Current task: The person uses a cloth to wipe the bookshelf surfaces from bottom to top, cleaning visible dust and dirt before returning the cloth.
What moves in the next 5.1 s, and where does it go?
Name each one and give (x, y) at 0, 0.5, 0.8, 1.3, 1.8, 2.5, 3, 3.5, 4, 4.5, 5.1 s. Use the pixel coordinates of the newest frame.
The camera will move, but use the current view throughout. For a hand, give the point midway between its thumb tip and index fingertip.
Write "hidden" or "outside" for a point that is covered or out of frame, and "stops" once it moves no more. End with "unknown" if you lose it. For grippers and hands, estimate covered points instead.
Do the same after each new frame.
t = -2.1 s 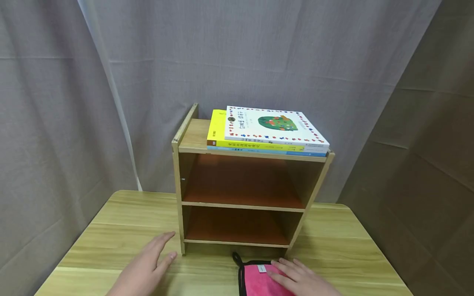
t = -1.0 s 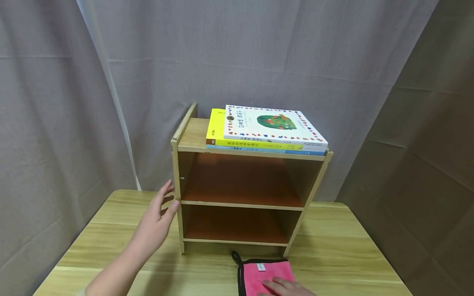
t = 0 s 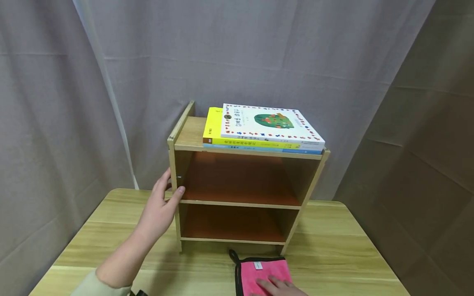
pink cloth with black trim: (263, 279) (263, 278) (264, 279) (264, 279) (264, 279) (265, 280) (267, 280) (267, 277) (267, 274) (268, 270) (269, 267)
right hand: outside outside outside outside (269, 290) outside outside outside outside (282, 282) (284, 277)

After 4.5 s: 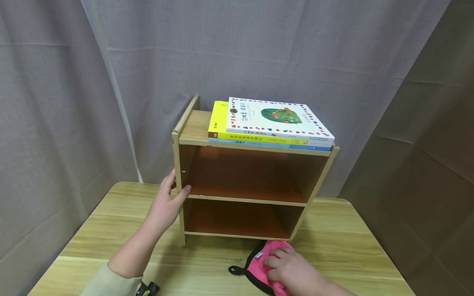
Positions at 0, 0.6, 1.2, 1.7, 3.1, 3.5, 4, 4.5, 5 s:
pink cloth with black trim: (272, 267) (273, 264) (274, 264) (268, 263) (260, 260) (256, 259) (250, 260) (244, 260) (237, 258)
right hand: (285, 279) (288, 274) (286, 276) (276, 270) (272, 258) (270, 258) (263, 258) (259, 258) (253, 258)

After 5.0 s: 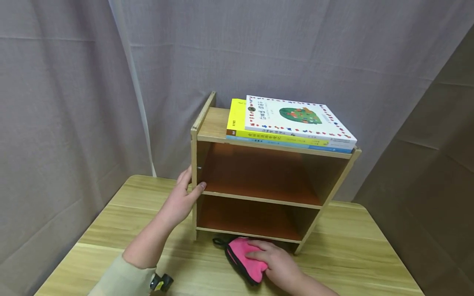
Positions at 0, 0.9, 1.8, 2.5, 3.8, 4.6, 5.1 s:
pink cloth with black trim: (248, 257) (235, 254) (230, 249) (225, 247) (219, 241) (211, 243) (210, 245)
right hand: (264, 258) (251, 253) (239, 252) (231, 247) (218, 233) (210, 239) (215, 244)

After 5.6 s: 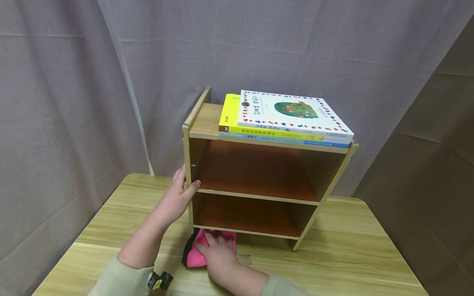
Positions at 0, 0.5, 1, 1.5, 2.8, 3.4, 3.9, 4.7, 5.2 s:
pink cloth with black trim: (208, 247) (209, 248) (213, 253) (226, 260) (295, 273) (324, 272) (343, 272) (320, 257) (315, 261)
right hand: (210, 249) (209, 248) (217, 255) (230, 266) (289, 292) (316, 287) (340, 279) (323, 247) (320, 245)

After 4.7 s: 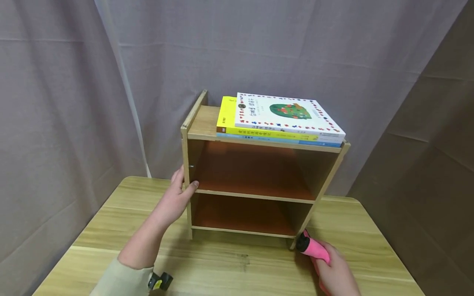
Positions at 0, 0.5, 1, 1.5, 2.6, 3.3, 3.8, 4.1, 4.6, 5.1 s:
pink cloth with black trim: (315, 254) (312, 258) (313, 257) (302, 254) (299, 254) (293, 256) (293, 253) (290, 249) (286, 244) (285, 240)
right hand: (319, 245) (316, 243) (325, 235) (313, 240) (313, 244) (305, 248) (292, 248) (285, 247) (275, 245) (272, 246)

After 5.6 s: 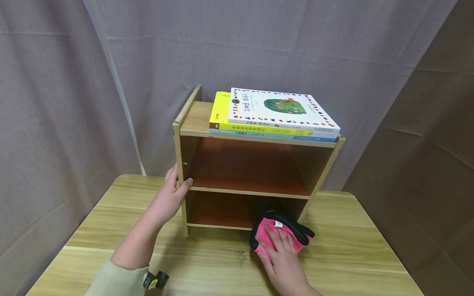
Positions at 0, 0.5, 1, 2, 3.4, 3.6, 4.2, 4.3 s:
pink cloth with black trim: (278, 237) (277, 237) hidden hidden (249, 229) stops

